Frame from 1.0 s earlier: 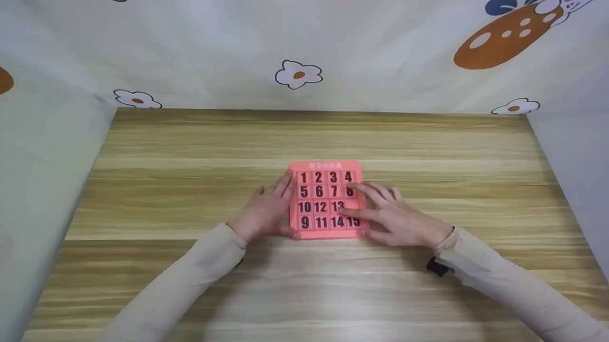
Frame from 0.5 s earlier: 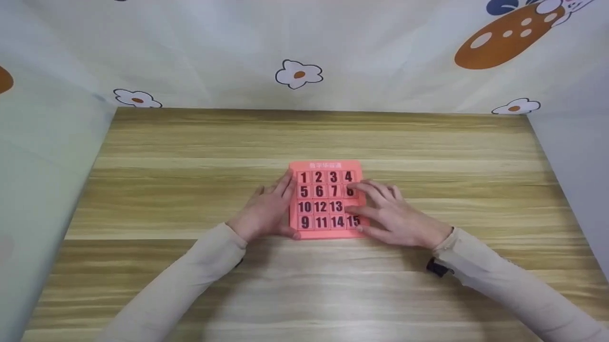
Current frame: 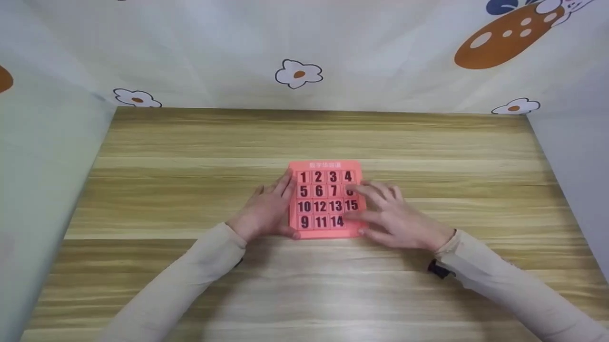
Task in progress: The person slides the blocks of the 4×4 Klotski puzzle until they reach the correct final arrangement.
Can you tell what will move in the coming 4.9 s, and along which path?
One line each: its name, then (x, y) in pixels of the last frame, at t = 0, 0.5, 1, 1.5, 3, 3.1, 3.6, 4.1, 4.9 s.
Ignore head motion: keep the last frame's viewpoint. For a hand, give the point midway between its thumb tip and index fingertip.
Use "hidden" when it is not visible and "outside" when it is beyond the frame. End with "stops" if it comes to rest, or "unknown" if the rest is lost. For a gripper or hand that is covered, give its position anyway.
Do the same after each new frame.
pink number 13 tile: (336, 205) (336, 206) (324, 223) stops
pink number 15 tile: (351, 204) (351, 204) (351, 204) (351, 204) (351, 204) (351, 204) (351, 204) (353, 221) (353, 222)
pink number 14 tile: (337, 221) (353, 221) (353, 221) (353, 221) (353, 221) (353, 221) (337, 222) stops
pink number 12 tile: (320, 206) (320, 206) (320, 206) (335, 206) stops
pink number 11 tile: (322, 221) (322, 221) (322, 221) (322, 221) (322, 221) (322, 221) (322, 221) (322, 221) (321, 207)
right hand: (347, 226) (343, 218) (336, 221) (334, 218) (351, 225) (355, 228) (349, 229) (357, 226) (328, 218)

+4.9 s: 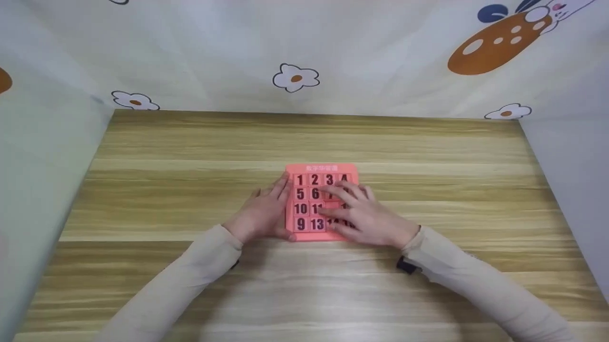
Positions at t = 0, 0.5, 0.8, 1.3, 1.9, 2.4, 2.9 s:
pink number 13 tile: (317, 224) (317, 224) (317, 224) (317, 224) (316, 224) (302, 225) (302, 225)
pink number 14 tile: (333, 224) (333, 224) (333, 224) (333, 224) (333, 224) (334, 224) (317, 224)
pink number 11 tile: (317, 209) (333, 208) stops
pink number 10 tile: (301, 209) (311, 209) (317, 209) stops
pink number 9 tile: (301, 224) (301, 224) (301, 224) (301, 208) stops
right hand: (324, 220) (312, 222) (308, 239) (309, 226) (322, 237) (335, 234) (355, 232)

